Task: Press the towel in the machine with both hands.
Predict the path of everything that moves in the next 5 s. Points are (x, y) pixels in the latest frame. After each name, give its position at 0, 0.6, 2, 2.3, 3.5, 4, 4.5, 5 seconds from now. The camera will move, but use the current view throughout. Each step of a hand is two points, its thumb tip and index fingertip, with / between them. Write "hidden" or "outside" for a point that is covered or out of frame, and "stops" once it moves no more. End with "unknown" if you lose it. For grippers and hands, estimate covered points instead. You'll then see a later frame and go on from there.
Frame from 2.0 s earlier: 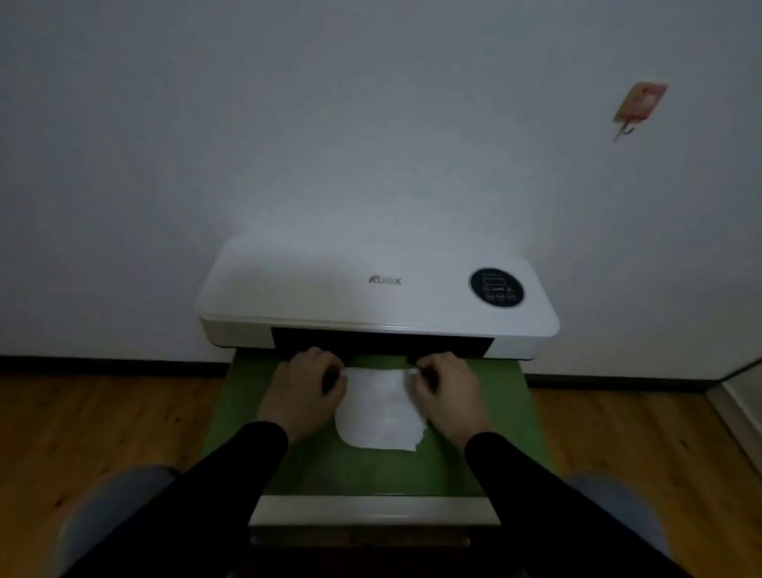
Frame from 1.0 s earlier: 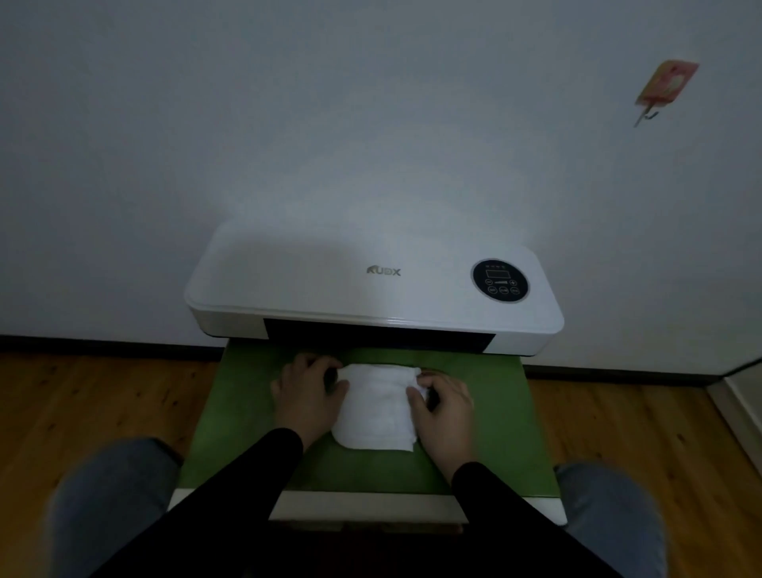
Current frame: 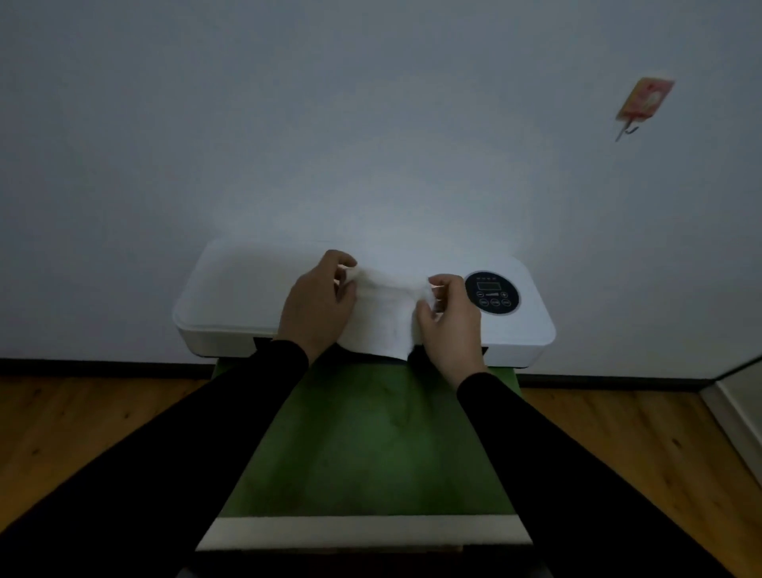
small white folded towel: (385, 315) (378, 316) (383, 267) (386, 282) (405, 301) (408, 273) (411, 273) (423, 303)
left hand: (352, 284)/(351, 267) (372, 317)/(373, 297) (380, 271)/(376, 244) (388, 284)/(380, 260) (407, 309)/(408, 271) (404, 278)/(407, 249) (406, 276)/(406, 248) (423, 310)/(420, 275)
right hand: (424, 302)/(431, 284) (388, 321)/(390, 299) (388, 273)/(387, 249) (394, 288)/(394, 264) (412, 311)/(414, 273) (415, 281)/(413, 250) (417, 280)/(414, 249) (429, 311)/(429, 275)

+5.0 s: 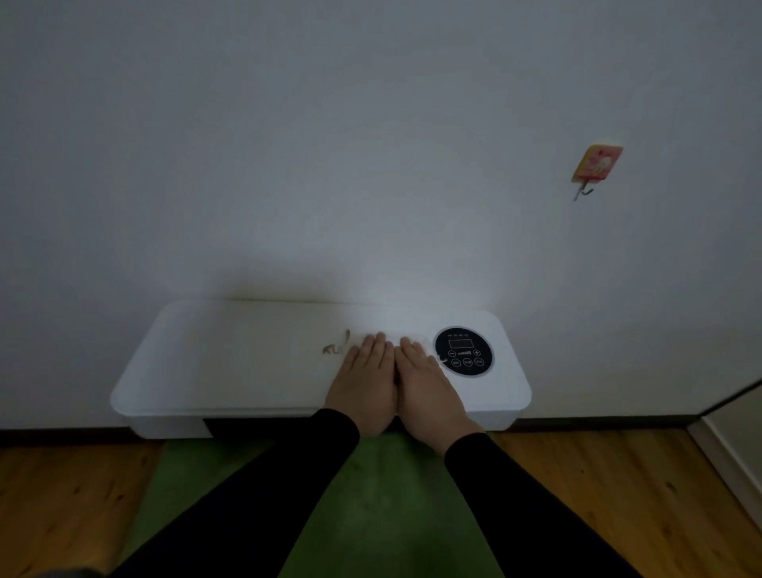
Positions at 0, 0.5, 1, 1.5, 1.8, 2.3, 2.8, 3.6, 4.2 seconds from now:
small white folded towel: (392, 367) (402, 378) (403, 358) (402, 334) (402, 329) (411, 353) (432, 380) (429, 354) (428, 330)
left hand: (391, 376)/(388, 337) (401, 387)/(399, 347) (401, 369)/(400, 328) (398, 342)/(397, 307) (399, 336)/(397, 302) (411, 360)/(408, 324) (433, 387)/(428, 348) (429, 364)/(426, 325) (424, 337)/(421, 303)
right hand: (398, 377)/(397, 336) (408, 385)/(405, 347) (411, 369)/(407, 329) (408, 340)/(406, 307) (410, 337)/(405, 303) (420, 363)/(412, 327) (439, 386)/(433, 350) (436, 365)/(434, 326) (431, 337)/(429, 304)

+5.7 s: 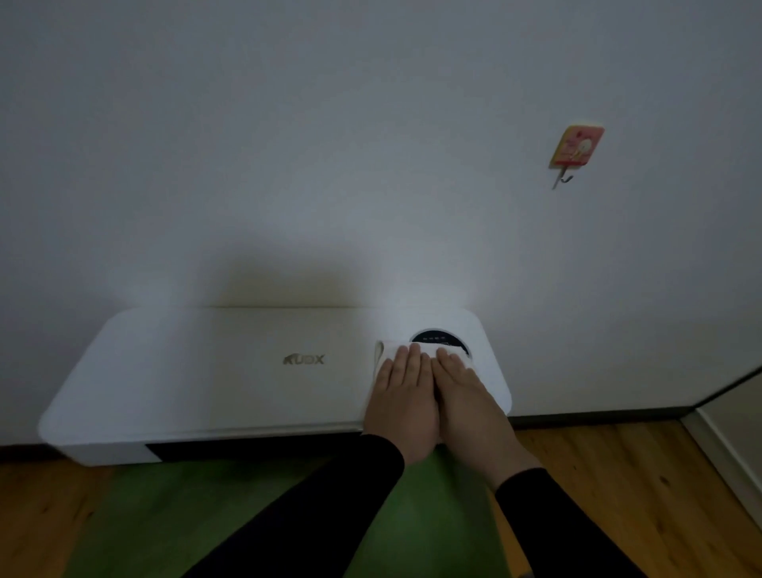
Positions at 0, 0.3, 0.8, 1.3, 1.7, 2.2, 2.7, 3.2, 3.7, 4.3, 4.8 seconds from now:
small white folded towel: (427, 381) (428, 367) (427, 342) (425, 334) (433, 362) (448, 391) (449, 376) (446, 349) (442, 333) (451, 354) (456, 385)
left hand: (438, 398)/(425, 348) (426, 388)/(423, 334) (423, 350)/(419, 312) (425, 346)/(417, 306) (433, 369)/(427, 330) (455, 402)/(448, 360) (453, 385)/(447, 343) (446, 354)/(443, 319) (450, 346)/(438, 304) (451, 361)/(447, 324) (464, 398)/(455, 354)
right hand: (434, 389)/(432, 346) (435, 377)/(433, 334) (433, 349)/(429, 313) (423, 353)/(426, 308) (441, 372)/(435, 333) (460, 401)/(454, 361) (458, 383)/(455, 345) (454, 357)/(451, 320) (442, 350)/(446, 305) (459, 364)/(454, 327) (463, 395)/(461, 356)

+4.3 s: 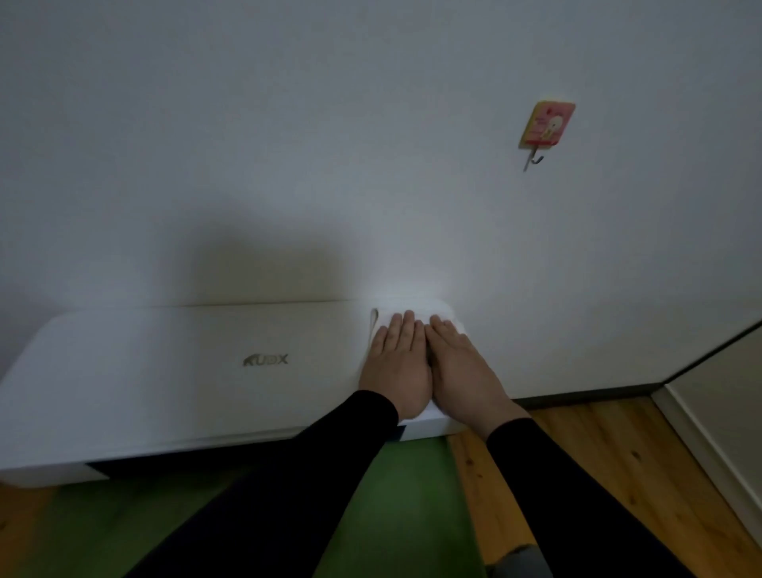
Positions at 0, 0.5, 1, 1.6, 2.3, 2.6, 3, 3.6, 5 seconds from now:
small white folded towel: (423, 347) (427, 380) (422, 365) (413, 332) (409, 335) (408, 353) (404, 372) (401, 353) (390, 352)
left hand: (423, 355)/(419, 316) (434, 395)/(426, 347) (426, 379)/(421, 332) (414, 341)/(409, 302) (408, 340)/(404, 306) (409, 362)/(404, 323) (409, 387)/(403, 339) (400, 367)/(399, 320) (389, 361)/(386, 320)
right hand: (432, 357)/(426, 318) (435, 390)/(433, 350) (427, 371)/(426, 333) (418, 339)/(416, 303) (415, 343)/(412, 306) (416, 364)/(412, 324) (412, 380)/(411, 342) (410, 362)/(408, 320) (398, 361)/(394, 322)

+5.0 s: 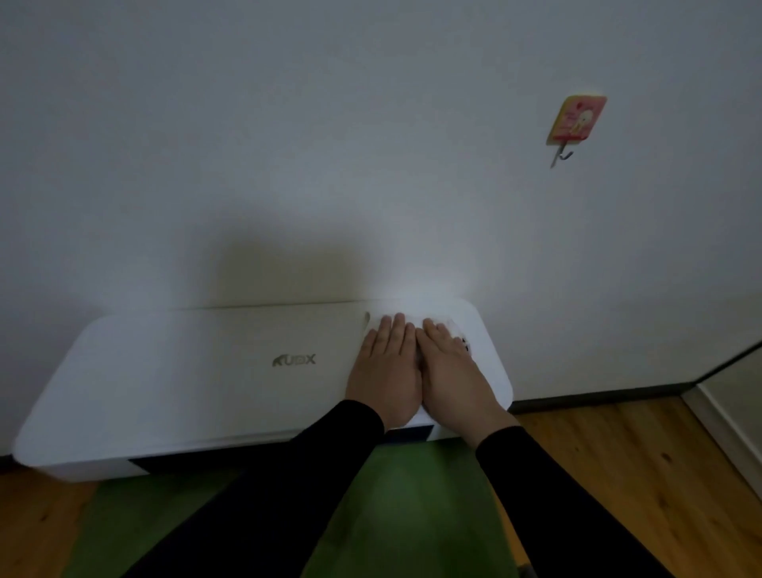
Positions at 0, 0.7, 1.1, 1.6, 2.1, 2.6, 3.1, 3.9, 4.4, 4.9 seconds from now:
small white folded towel: (416, 352) (402, 378) (397, 364) (392, 339) (389, 330) (379, 362) (370, 376) (364, 333) (363, 333) (353, 369)
left hand: (416, 361)/(410, 320) (404, 392)/(399, 344) (400, 376)/(395, 332) (391, 349)/(388, 309) (388, 336)/(381, 300) (381, 374)/(377, 330) (373, 388)/(368, 341) (363, 337)/(360, 303) (362, 337)/(357, 304) (352, 381)/(350, 338)
right hand: (423, 361)/(418, 321) (408, 385)/(407, 343) (404, 371)/(403, 330) (396, 346)/(394, 309) (393, 339)/(391, 303) (389, 369)/(383, 329) (380, 380)/(376, 340) (371, 338)/(368, 303) (370, 341)/(365, 306) (362, 375)/(356, 336)

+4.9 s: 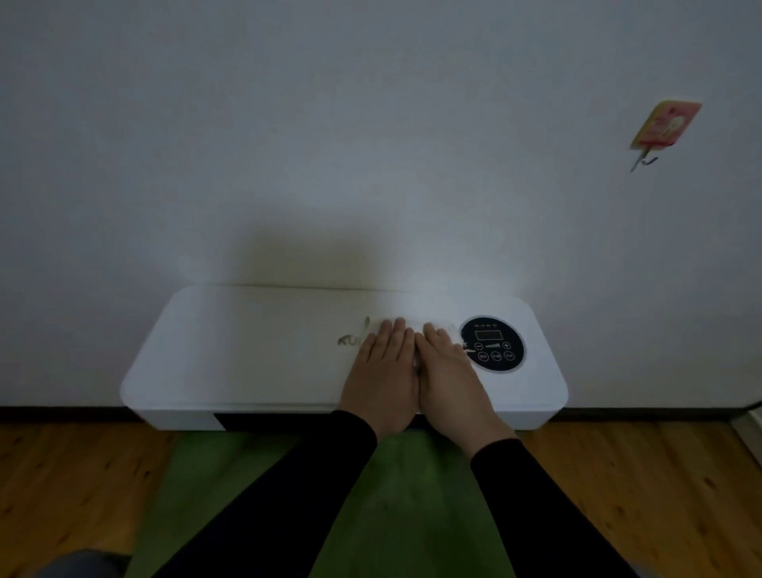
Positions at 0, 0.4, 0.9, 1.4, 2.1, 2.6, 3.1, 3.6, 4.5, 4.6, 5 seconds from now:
small white folded towel: (413, 354) (402, 371) (398, 354) (393, 327) (390, 319) (371, 346) (367, 361) (342, 393) (349, 361) (350, 355) (346, 333)
left hand: (417, 364)/(411, 325) (404, 386)/(400, 338) (401, 368)/(397, 324) (394, 334)/(391, 298) (388, 324)/(386, 292) (371, 357)/(370, 317) (366, 376)/(365, 332) (341, 410)/(335, 357) (347, 372)/(345, 330) (348, 366)/(345, 325) (343, 339)/(342, 303)
right hand: (422, 361)/(416, 324) (414, 377)/(409, 336) (409, 363)/(405, 320) (402, 334)/(398, 297) (395, 330)/(394, 294) (379, 358)/(378, 318) (379, 373)/(374, 329) (356, 403)/(350, 357) (359, 369)/(356, 328) (358, 364)/(356, 324) (354, 341)/(354, 303)

